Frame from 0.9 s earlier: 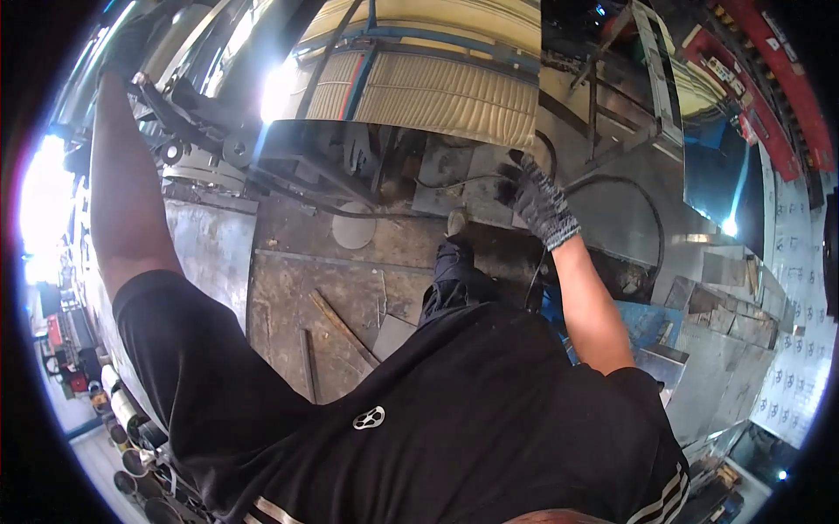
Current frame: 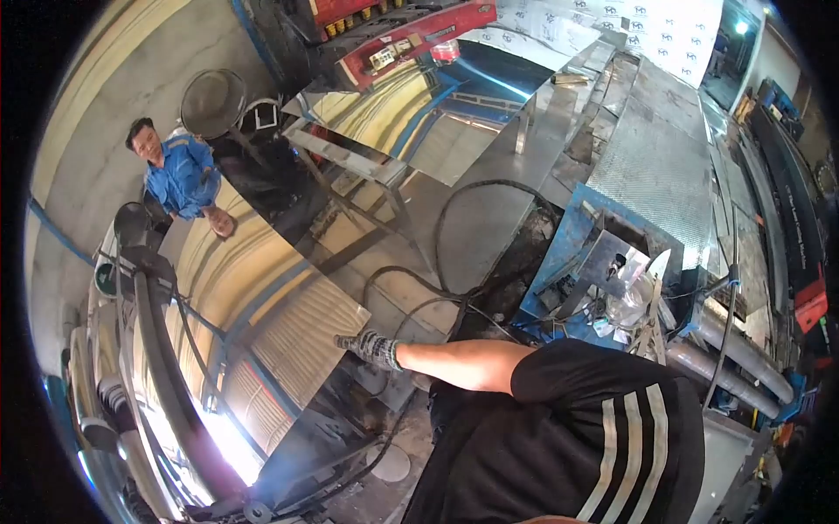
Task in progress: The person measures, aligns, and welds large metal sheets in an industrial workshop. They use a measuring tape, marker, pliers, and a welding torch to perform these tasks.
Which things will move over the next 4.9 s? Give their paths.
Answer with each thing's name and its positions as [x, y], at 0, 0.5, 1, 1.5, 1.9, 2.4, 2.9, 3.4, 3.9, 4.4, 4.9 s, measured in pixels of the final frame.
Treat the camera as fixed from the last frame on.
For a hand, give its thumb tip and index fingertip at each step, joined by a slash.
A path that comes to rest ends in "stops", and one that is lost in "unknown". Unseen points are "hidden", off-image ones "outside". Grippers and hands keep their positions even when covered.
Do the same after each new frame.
large mirror-finish metal sheet: [236, 321] [244, 306] [262, 299] [263, 299] [260, 308] [257, 312] [263, 303] [273, 281] [288, 268] [292, 267] [293, 258]
left hand: [93, 363]/[88, 345] [111, 424]/[108, 412] [126, 485]/[126, 480] [126, 485]/[128, 481] [128, 485]/[128, 484] [131, 488]/[132, 489] [130, 487]/[130, 487] [130, 487]/[129, 485] [130, 488]/[129, 487] [130, 488]/[131, 488] [129, 478]/[127, 475]
right hand: [339, 344]/[335, 336] [359, 328]/[342, 316] [362, 314]/[364, 304] [370, 280]/[360, 287] [366, 290]/[370, 291] [376, 268]/[377, 264] [390, 245]/[392, 242] [402, 225]/[406, 228] [425, 214]/[427, 214] [438, 196]/[442, 195] [450, 193]/[453, 195]

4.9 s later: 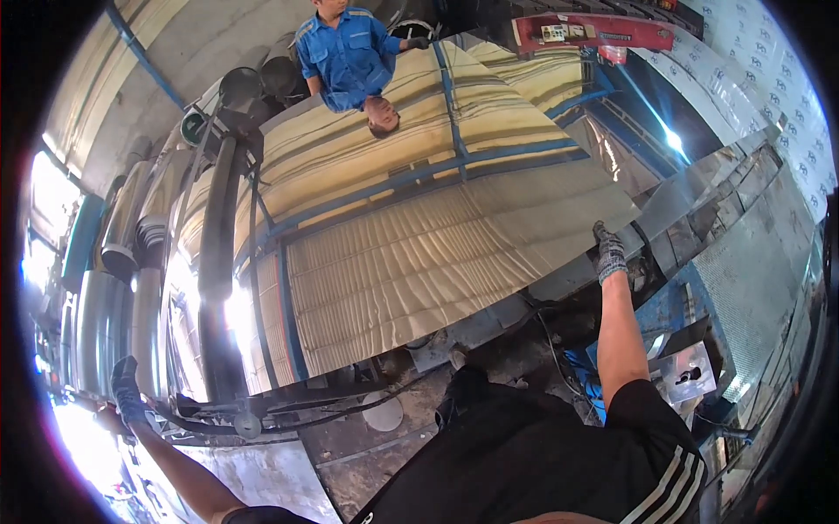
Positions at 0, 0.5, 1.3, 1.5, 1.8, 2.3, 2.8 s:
large mirror-finish metal sheet: [413, 203] [431, 198] [448, 218] stops
left hand: [133, 359]/[132, 354] [127, 357]/[128, 356] [124, 355]/[126, 349] [123, 356]/[124, 349] [127, 354]/[127, 353] [137, 359]/[137, 349] [399, 354]/[409, 343]
right hand: [596, 219]/[595, 221] [596, 241]/[591, 246] [560, 302]/[554, 307] [553, 314]/[549, 321] [535, 339]/[534, 346] [541, 370]/[536, 362] [557, 411]/[559, 406]

